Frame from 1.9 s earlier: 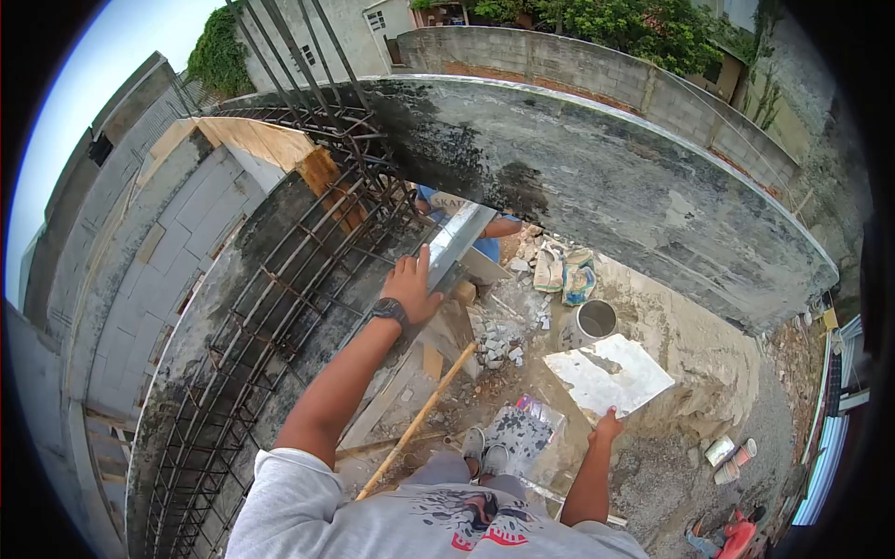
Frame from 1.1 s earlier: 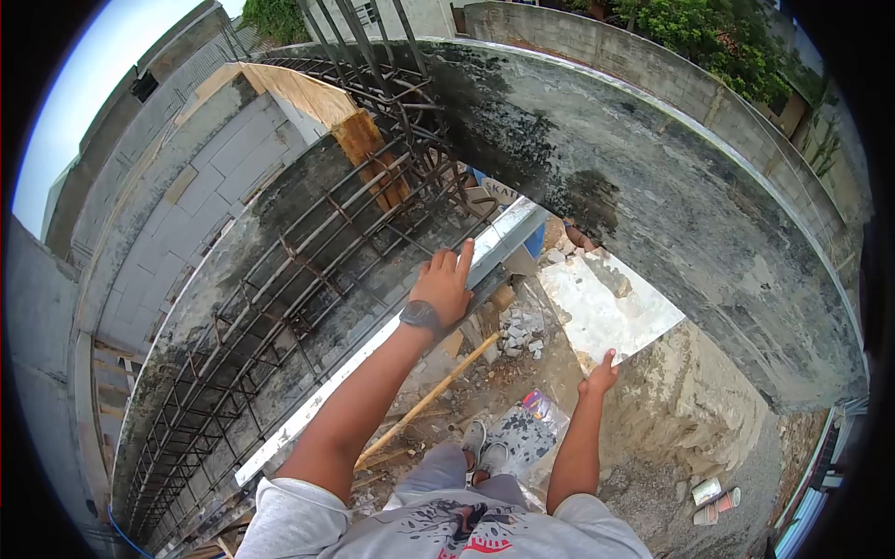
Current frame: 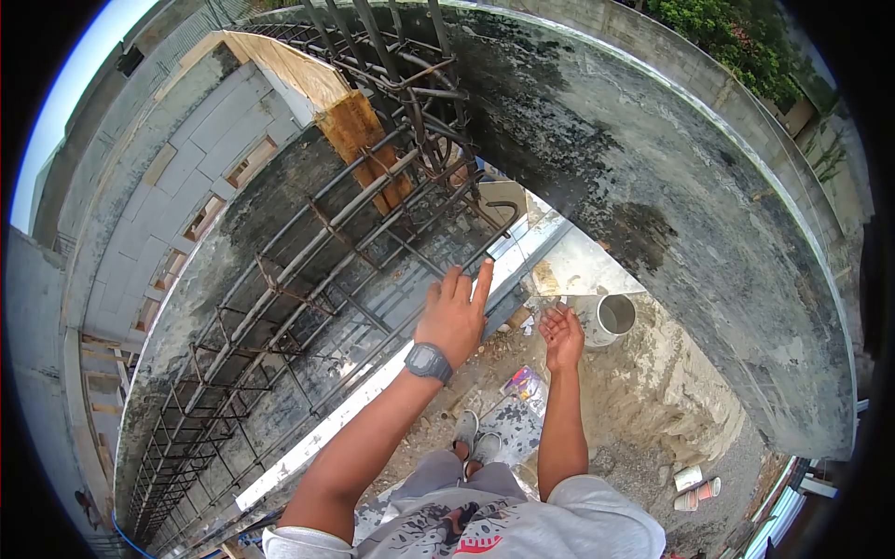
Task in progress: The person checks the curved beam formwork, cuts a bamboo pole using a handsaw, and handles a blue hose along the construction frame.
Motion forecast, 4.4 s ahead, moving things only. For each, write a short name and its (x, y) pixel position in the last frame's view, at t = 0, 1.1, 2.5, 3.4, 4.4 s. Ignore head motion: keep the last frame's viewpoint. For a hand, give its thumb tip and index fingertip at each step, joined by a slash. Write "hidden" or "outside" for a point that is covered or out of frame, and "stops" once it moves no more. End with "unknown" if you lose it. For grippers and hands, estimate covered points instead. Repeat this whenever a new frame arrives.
stained white rectangular board: (571, 263) (556, 246) (542, 251) stops
right hand: (572, 310)/(559, 305) (585, 284)/(583, 286) (561, 256)/(546, 248) (552, 248)/(536, 240) (554, 248)/(535, 243)

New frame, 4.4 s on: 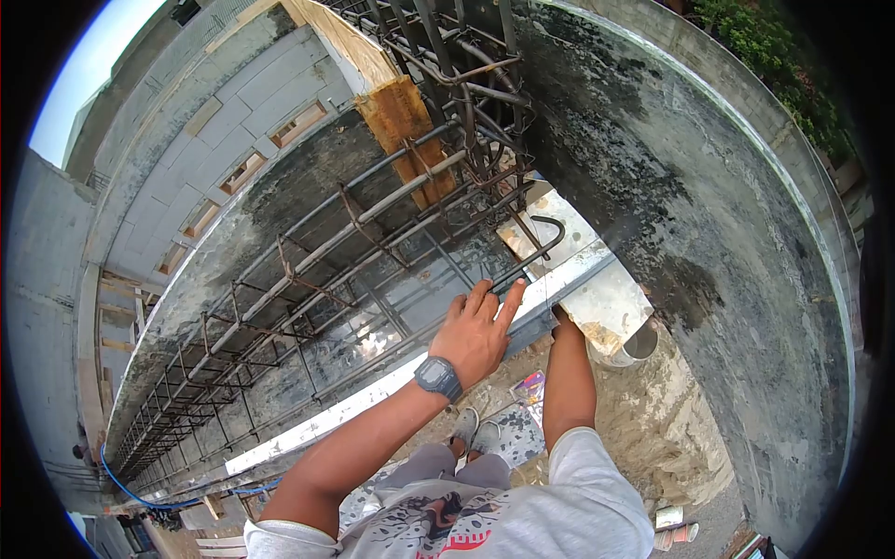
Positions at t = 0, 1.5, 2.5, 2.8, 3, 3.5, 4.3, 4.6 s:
stained white rectangular board: (576, 268) (585, 284) stops
right hand: (593, 271)/(574, 261) (598, 338)/(602, 328) (610, 346)/(607, 335) (634, 332)/(618, 303) (630, 328)/(618, 296) (633, 330)/(627, 292) (637, 334)/(624, 295) (635, 338)/(624, 300)

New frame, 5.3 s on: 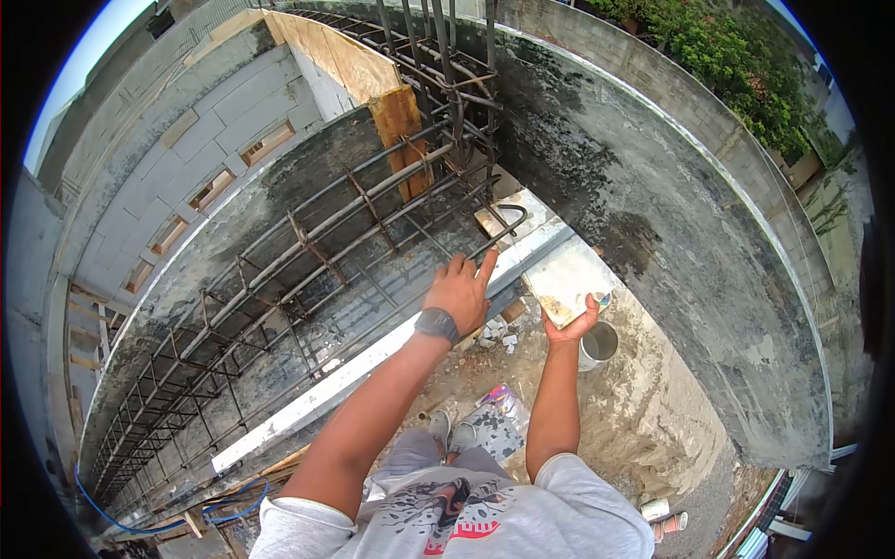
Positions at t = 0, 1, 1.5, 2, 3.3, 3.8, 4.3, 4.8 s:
left hand: (485, 300)/(490, 250) (486, 302)/(492, 251) (486, 303)/(492, 253) (476, 285)/(482, 252) (493, 305)/(498, 254) (498, 310)/(495, 258) (469, 357)/(461, 313) (341, 430)/(317, 397)
right hand: (592, 296)/(578, 270) (594, 292)/(576, 277) (592, 289)/(575, 279) (584, 287)/(570, 281) (584, 370)/(559, 364) (581, 374)/(558, 370) (542, 394)/(532, 394) (467, 413)/(467, 411)

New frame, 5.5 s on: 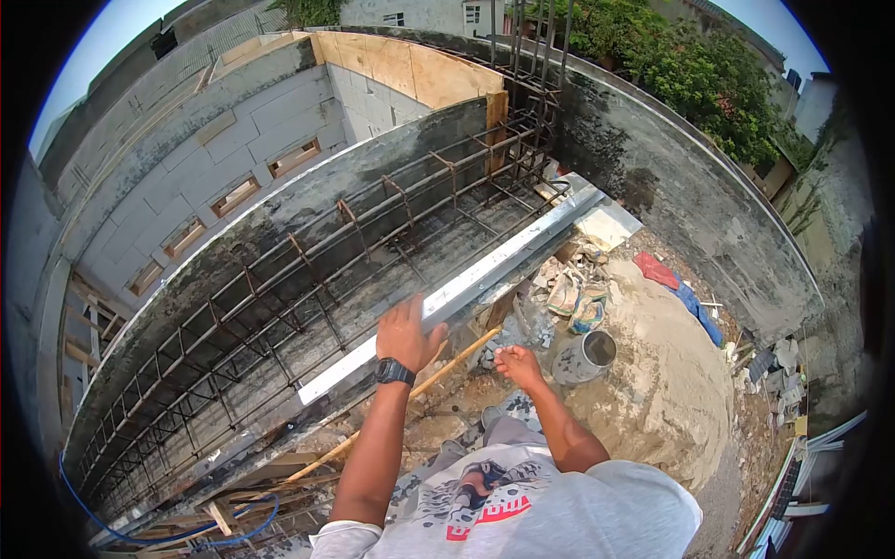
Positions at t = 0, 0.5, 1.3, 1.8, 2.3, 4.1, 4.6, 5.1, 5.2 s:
left hand: (440, 328)/(420, 297) (434, 322)/(420, 295) (438, 313)/(411, 299) (380, 446)/(374, 444) outside unknown
right hand: (497, 351)/(497, 354) (487, 340)/(489, 345) (497, 390)/(502, 381) (332, 408)/(327, 403) (213, 491)/(189, 468) unknown

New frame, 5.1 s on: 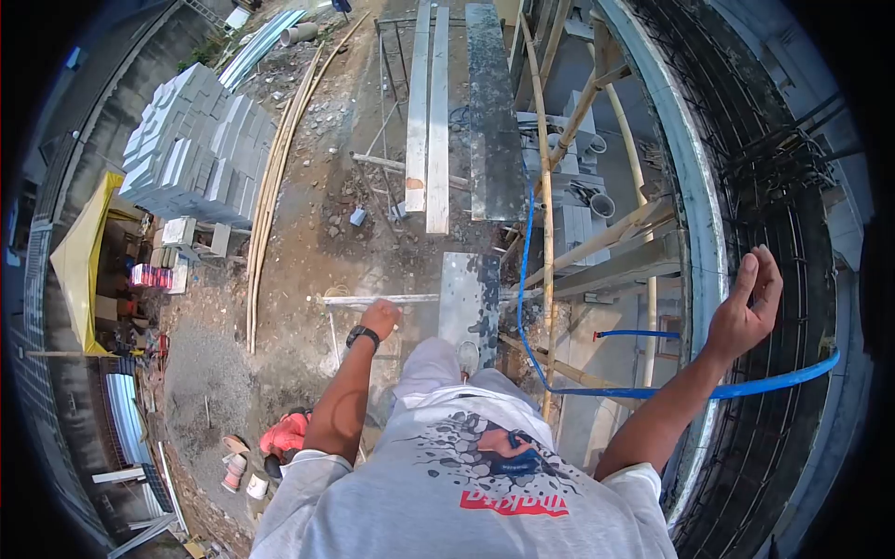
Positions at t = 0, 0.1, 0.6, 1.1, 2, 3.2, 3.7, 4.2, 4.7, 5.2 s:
left hand: (403, 313)/(393, 309) (412, 298)/(402, 293) (376, 309)/(369, 313) (395, 217)/(389, 222) outside outside outside outside outside outside
right hand: (755, 261)/(763, 252) (719, 158)/(730, 160) (665, 117)/(696, 121) (672, 103)/(701, 126) (680, 10)/(689, 21) outside outside outside stops

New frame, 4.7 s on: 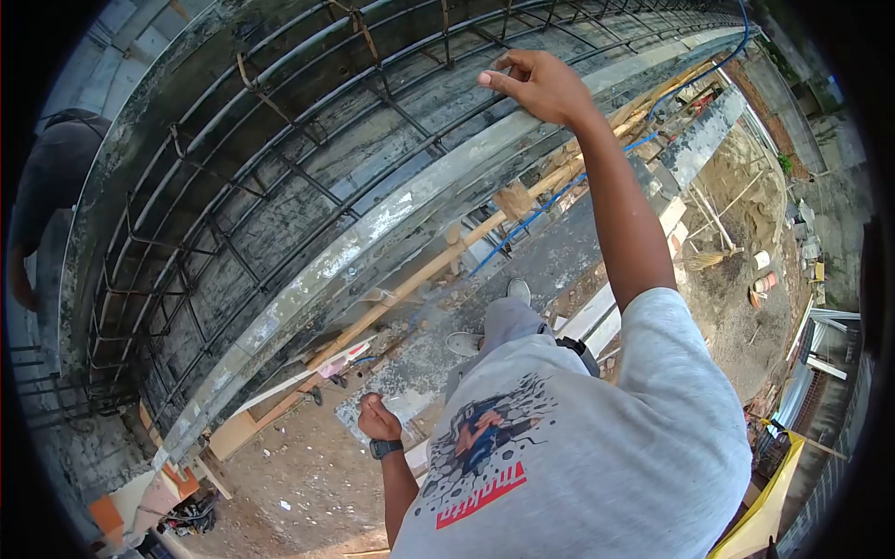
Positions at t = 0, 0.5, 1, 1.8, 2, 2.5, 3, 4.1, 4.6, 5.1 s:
left hand: (371, 396)/(375, 393) (314, 358)/(315, 360) (330, 343)/(330, 350) (351, 357)/(346, 349) (359, 348)/(346, 339) (401, 381)/(376, 373) (474, 380)/(467, 375) (539, 235)/(535, 233) (488, 203)/(482, 204) (477, 201)/(469, 200)
right hand: (482, 83)/(504, 73) (484, 83)/(503, 75) (485, 80)/(503, 75) (485, 78)/(503, 77) (485, 78)/(503, 75) (483, 80)/(502, 74) (621, 130)/(621, 114) (593, 236)/(594, 240) (548, 184)/(556, 184) (543, 176)/(558, 180)

